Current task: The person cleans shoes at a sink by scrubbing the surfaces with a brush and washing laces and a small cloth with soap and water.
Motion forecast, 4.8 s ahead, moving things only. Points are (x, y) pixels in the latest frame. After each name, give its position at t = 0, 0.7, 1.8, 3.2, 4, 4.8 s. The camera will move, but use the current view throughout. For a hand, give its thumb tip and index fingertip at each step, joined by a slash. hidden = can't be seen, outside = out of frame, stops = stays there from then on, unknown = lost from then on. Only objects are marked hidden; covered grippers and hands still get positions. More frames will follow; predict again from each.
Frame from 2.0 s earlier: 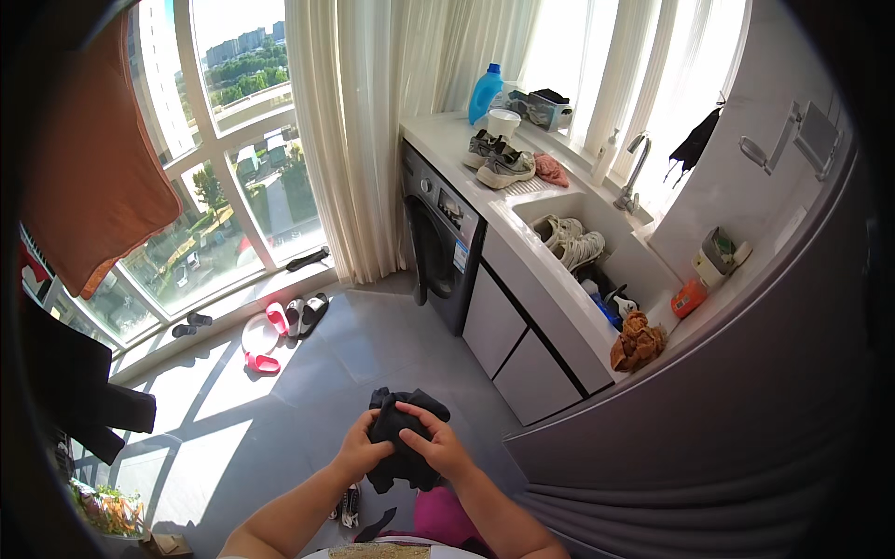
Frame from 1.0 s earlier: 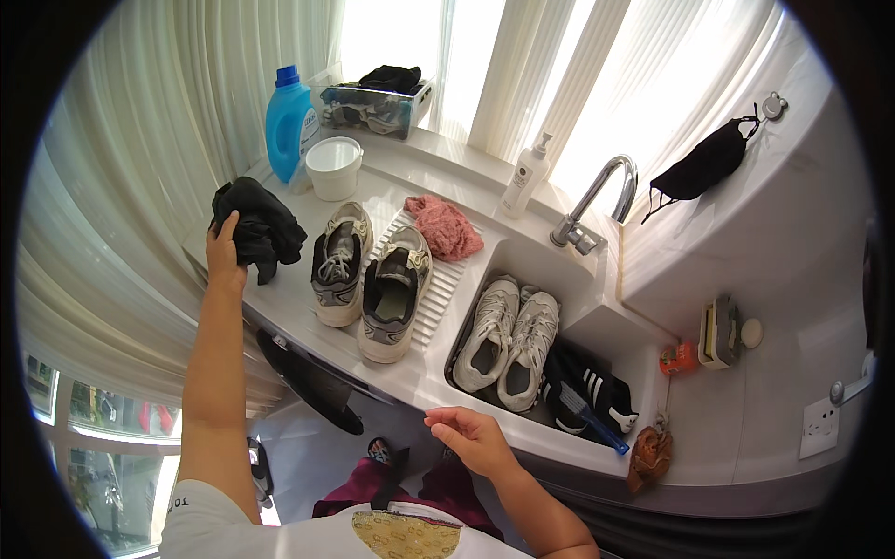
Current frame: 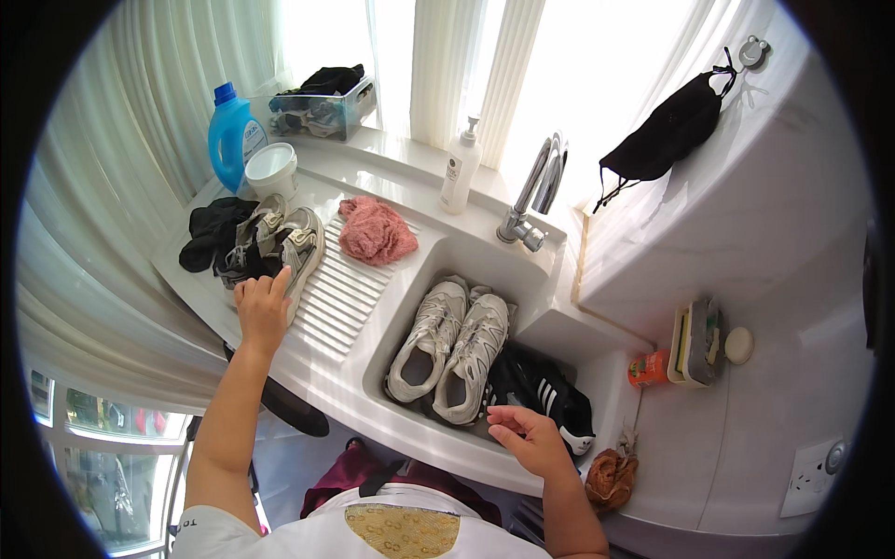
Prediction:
white mesh sneaker: (428, 338) (428, 338) (438, 327) (446, 332) (481, 326) (483, 327)
white mesh sneaker: (471, 355) (471, 355) (532, 362) (573, 365) stops
blue scrub brush: (538, 428) (524, 419) (530, 322) (474, 312) (528, 371) (516, 357)
left hand: (288, 299)/(288, 267) (444, 411)/(446, 396) (414, 390)/(415, 386) (415, 390)/(417, 384) (481, 338)/(484, 336) (436, 390)/(442, 335)
right hand: (494, 429)/(492, 411) (550, 444)/(555, 437) (568, 353)/(561, 345) (486, 347)/(480, 324) (538, 403)/(540, 386) (511, 394)/(524, 373)

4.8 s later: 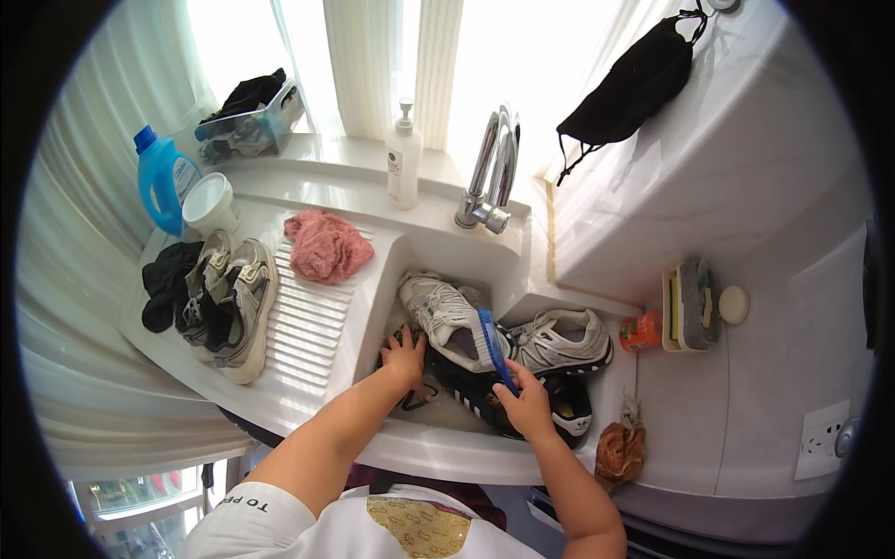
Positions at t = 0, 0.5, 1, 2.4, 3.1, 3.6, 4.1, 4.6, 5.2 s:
blue scrub brush: (495, 349) (476, 423) (521, 399) (529, 419) stops
black shoelaces: (414, 386) (406, 386) (420, 332) (388, 320) (350, 330) (390, 349) (353, 339) (361, 343) (364, 327)
pink cloth: (327, 246) (327, 246) (327, 246) (327, 246) (340, 242) (352, 118) (343, 149) stops
white plastic tub: (210, 205) (210, 205) (210, 205) (210, 205) (210, 205) (210, 205) (208, 204) (238, 169) (334, 270)
round white plastic lid: (206, 197) (206, 197) (206, 197) (206, 197) (206, 197) (206, 197) (205, 198) (236, 164) (332, 263)
left hand: (422, 392)/(416, 334) (403, 374)/(415, 369) (415, 338)/(426, 321) (381, 322)/(384, 312) (331, 241)/(325, 222) (346, 114)/(336, 91) (223, 195)/(243, 209) (248, 181)/(263, 193) (350, 319)/(328, 316)
right hand: (499, 387)/(507, 361) (502, 444)/(496, 426) (551, 428)/(550, 409) (407, 307)/(425, 290) (356, 338)/(367, 318) (382, 359)/(393, 338) (358, 347)/(368, 328) (369, 349)/(377, 332) (377, 310)/(379, 302)

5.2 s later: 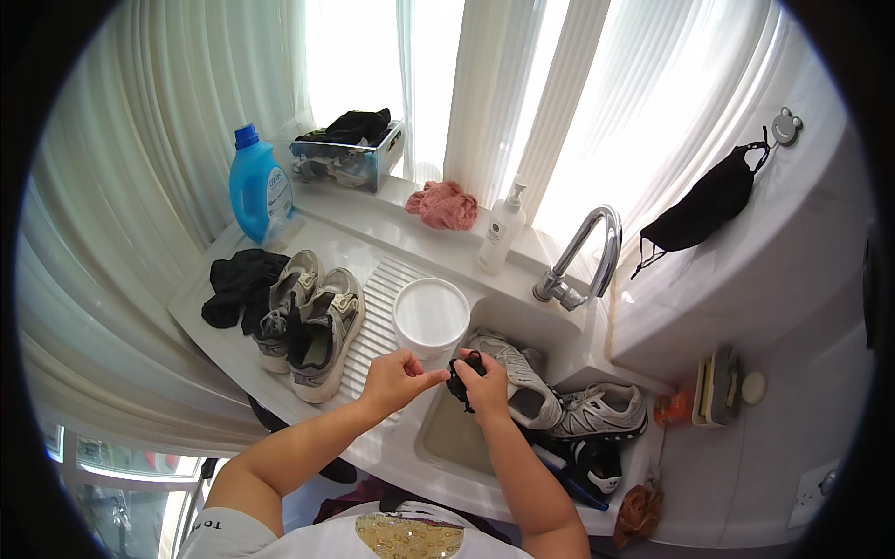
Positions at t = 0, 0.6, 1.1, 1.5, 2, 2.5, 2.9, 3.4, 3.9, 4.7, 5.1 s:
black shoelaces: (464, 376) (450, 366) (453, 357) (440, 364) (437, 372) (441, 378) (446, 377) (482, 391) (493, 410) (482, 399) (457, 407)
round white plastic lid: (431, 312) (423, 300) (422, 270) (413, 284) (392, 235) (380, 232) stops
left hand: (440, 365)/(415, 358) (431, 335)/(430, 327) (420, 292)/(416, 283) (425, 312)/(422, 302) (379, 220)/(378, 225) (363, 225)/(361, 231) (428, 322)/(431, 316) (447, 306)/(449, 301) (469, 425)/(492, 418) (484, 390)/(502, 396) (447, 382)/(461, 385)
right hand: (459, 360)/(460, 354) (442, 363)/(456, 327) (444, 349)/(461, 324) (432, 352)/(451, 330) (427, 360)/(446, 343) (430, 366)/(448, 347) (439, 363)/(448, 350) (500, 369)/(493, 363) (513, 388)/(506, 384) (479, 398)/(493, 382) (473, 388)/(470, 386)

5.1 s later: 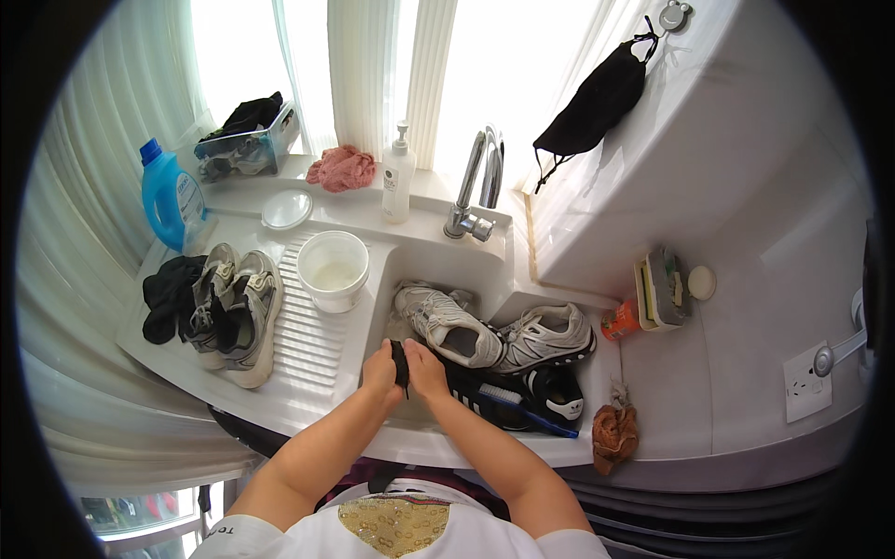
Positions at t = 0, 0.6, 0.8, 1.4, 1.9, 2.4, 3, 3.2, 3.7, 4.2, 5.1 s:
left hand: (383, 341)/(399, 341) (402, 347)/(415, 355) (408, 346)/(416, 355) (400, 337)/(427, 339) (422, 346)/(444, 346) (405, 328)/(424, 327) (406, 331)/(424, 327) (409, 339)/(431, 335) (404, 334)/(425, 332) (406, 338)/(422, 335) (405, 330)/(424, 329)
right hand: (410, 342)/(410, 342) (408, 355)/(400, 360) (425, 344)/(424, 346) (408, 370)/(412, 343) (421, 334)/(434, 309) (405, 361)/(416, 334) (407, 353)/(416, 322) (400, 349)/(408, 318) (404, 353)/(415, 323) (400, 359)/(407, 330) (397, 367)/(407, 337)

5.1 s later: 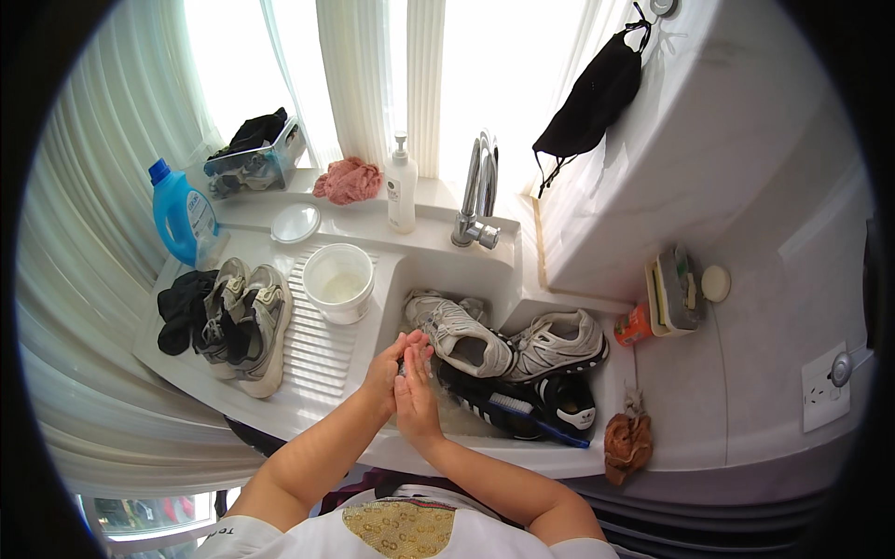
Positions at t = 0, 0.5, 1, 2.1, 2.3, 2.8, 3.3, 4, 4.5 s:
black shoelaces: (401, 366) (402, 368) (402, 369) (407, 375) (408, 376) (409, 376) (410, 376) (415, 375) (420, 382)
left hand: (409, 340)/(428, 338) (422, 359)/(440, 358) (405, 344)/(420, 337) (402, 341)/(418, 337) (412, 348)/(430, 345) (410, 350)/(428, 345) (414, 343)/(439, 341) (405, 330)/(408, 354) (405, 335)/(426, 353)
right hand: (399, 378)/(409, 347) (414, 355)/(427, 331) (401, 383)/(411, 350) (399, 375)/(408, 345) (415, 360)/(426, 332) (410, 359)/(421, 335) (414, 362)/(428, 333) (459, 348)/(468, 331) (431, 359)/(424, 361)

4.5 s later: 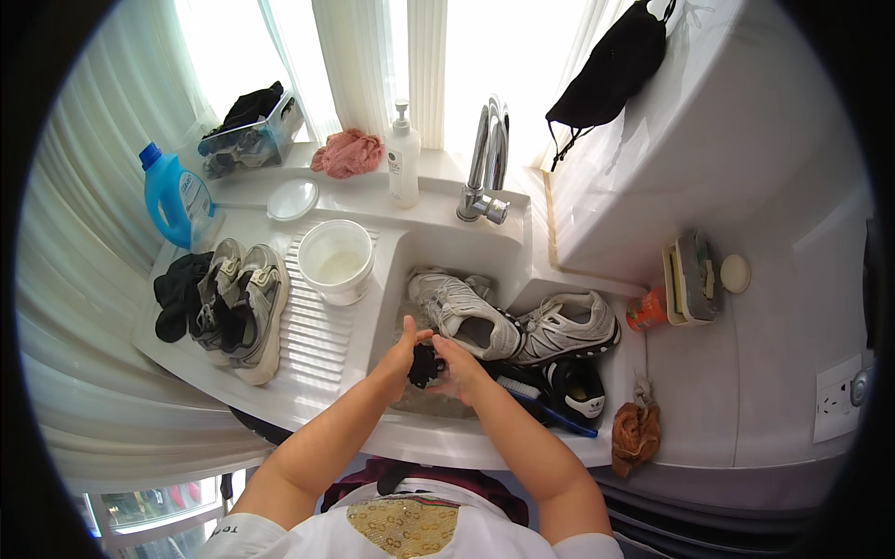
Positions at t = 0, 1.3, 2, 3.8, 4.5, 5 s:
black shoelaces: (424, 365) hidden hidden (409, 344) (410, 390) (420, 337)
left hand: (408, 316)/(430, 335) (407, 321)/(422, 315) (412, 332)/(427, 325) (400, 307)/(405, 330) (393, 331)/(408, 352) (410, 322)/(432, 320)
right hand: (435, 341)/(428, 342) (406, 351)/(414, 326) (408, 339)/(423, 316) (458, 326)/(466, 311) (418, 395)/(410, 372) (412, 338)/(421, 318)

